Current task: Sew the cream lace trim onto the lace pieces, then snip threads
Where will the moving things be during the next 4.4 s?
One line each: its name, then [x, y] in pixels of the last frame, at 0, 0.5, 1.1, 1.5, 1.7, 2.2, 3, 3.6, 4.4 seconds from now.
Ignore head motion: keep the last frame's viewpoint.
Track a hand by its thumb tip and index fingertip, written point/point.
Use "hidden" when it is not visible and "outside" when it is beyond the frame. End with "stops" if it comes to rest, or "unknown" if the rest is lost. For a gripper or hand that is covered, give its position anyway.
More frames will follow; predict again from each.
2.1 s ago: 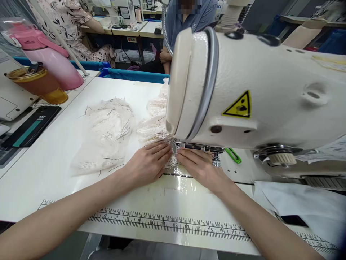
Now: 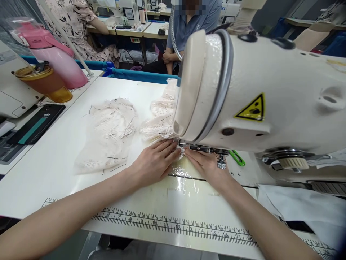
cream lace piece: [167, 137] [165, 136] [163, 133] [162, 131] [162, 131] [161, 130] [165, 133] stops
cream lace piece: [104, 144] [104, 144] [104, 144] [104, 144] [104, 144] [104, 144] [99, 155] [120, 196] [180, 201]
left hand: [173, 162]/[181, 152] [174, 162]/[180, 152] [174, 159]/[177, 149] [174, 159]/[176, 148] [174, 158]/[176, 147] [175, 159]/[176, 147] [122, 170]/[123, 156] [117, 164]/[124, 157] [165, 177]/[177, 165]
right hand: [188, 153]/[184, 152] [186, 159]/[183, 152] [180, 163]/[179, 152] [181, 162]/[180, 149] [182, 162]/[180, 150] [191, 154]/[188, 152] [189, 158]/[190, 155] [190, 154]/[189, 152] [192, 155]/[187, 154]

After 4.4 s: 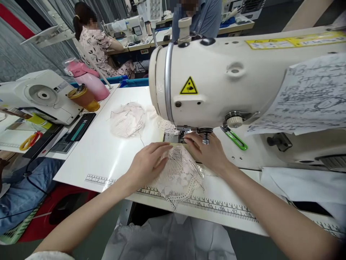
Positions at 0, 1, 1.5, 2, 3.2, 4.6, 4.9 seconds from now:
cream lace piece: [177, 176] [181, 172] [177, 173] [175, 172] [179, 157] [178, 153] [174, 145]
left hand: [165, 158]/[174, 147] [184, 151]/[185, 156] [172, 160]/[171, 160] [170, 154]/[173, 145] [181, 152]/[183, 142] [178, 147]/[182, 138] [173, 163]/[177, 150]
right hand: [188, 139]/[185, 140] [189, 138]/[186, 140] [180, 170]/[188, 165] [188, 144]/[190, 153] [192, 147]/[184, 145] [190, 148]/[182, 143] [194, 151]/[183, 146]

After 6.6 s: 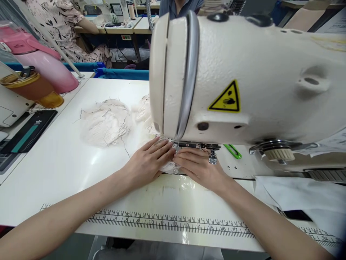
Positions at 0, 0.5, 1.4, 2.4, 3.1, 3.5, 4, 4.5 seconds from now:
cream lace piece: [168, 155] [169, 155] [166, 154] [166, 148] stops
left hand: [160, 162]/[175, 151] [167, 165]/[176, 151] [162, 164]/[174, 154] [163, 164]/[171, 149] [167, 164]/[171, 149] [168, 162]/[171, 148] [166, 156]/[167, 157] [160, 163]/[166, 157]
right hand: [180, 163]/[173, 164] [184, 159]/[178, 159] [184, 159]/[175, 159] [180, 159]/[174, 160] [183, 158]/[176, 156] [185, 156]/[176, 153] [184, 156]/[175, 156] [177, 162]/[175, 163]

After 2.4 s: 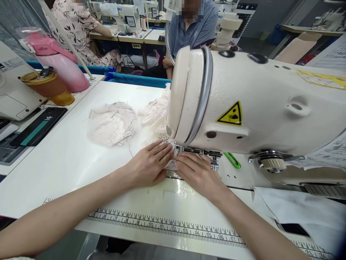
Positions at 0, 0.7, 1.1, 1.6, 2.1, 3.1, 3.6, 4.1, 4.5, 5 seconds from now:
left hand: [166, 167]/[174, 154] [169, 168]/[174, 153] [170, 166]/[174, 152] [169, 160]/[169, 161] [163, 166]/[168, 161] [165, 173]/[176, 157] [160, 169]/[176, 157] [164, 170]/[176, 155] [168, 170]/[178, 154] [169, 171]/[179, 155]
right hand: [182, 164]/[176, 164] [184, 163]/[178, 161] [186, 162]/[178, 158] [186, 161]/[177, 160] [179, 166]/[177, 168] [175, 175]/[170, 178] [173, 176]/[168, 177] unknown

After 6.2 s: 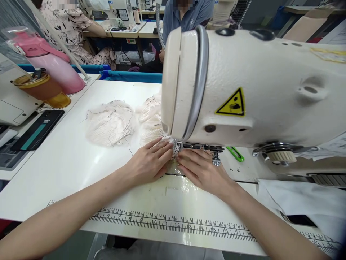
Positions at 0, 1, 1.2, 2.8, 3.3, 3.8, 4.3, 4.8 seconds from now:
cream lace piece: [164, 140] [162, 137] [160, 134] [158, 133] [155, 131] stops
cream lace piece: [110, 123] [110, 123] [110, 123] [110, 123] [110, 123] [113, 123] [9, 96] [167, 191]
left hand: [167, 161]/[173, 152] [170, 162]/[178, 149] [170, 161]/[177, 149] [168, 160]/[174, 144] [136, 131]/[137, 129] [107, 131]/[110, 132] unknown
right hand: [182, 165]/[178, 160] [185, 159]/[180, 151] [186, 158]/[179, 152] [184, 157]/[182, 148] [190, 154]/[188, 148] [190, 152]/[186, 147] [187, 152]/[186, 150] [198, 148]/[194, 158]

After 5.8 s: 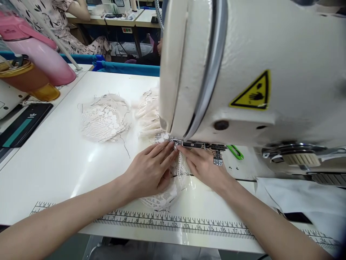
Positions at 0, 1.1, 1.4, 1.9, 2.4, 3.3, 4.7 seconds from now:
cream lace piece: [167, 181] [168, 180] [162, 169] [168, 160] [166, 159] [167, 157] [164, 150]
left hand: [170, 170]/[178, 151] [175, 174]/[180, 167] [160, 208]/[161, 204] [170, 179]/[168, 178] [166, 168]/[166, 175] [172, 176]/[175, 167] [157, 160]/[167, 155]
right hand: [188, 155]/[178, 148] [191, 168]/[186, 176] [188, 174]/[182, 178] [184, 178]/[183, 180] [181, 171]/[178, 174] [184, 169]/[177, 167] [178, 163]/[171, 164]

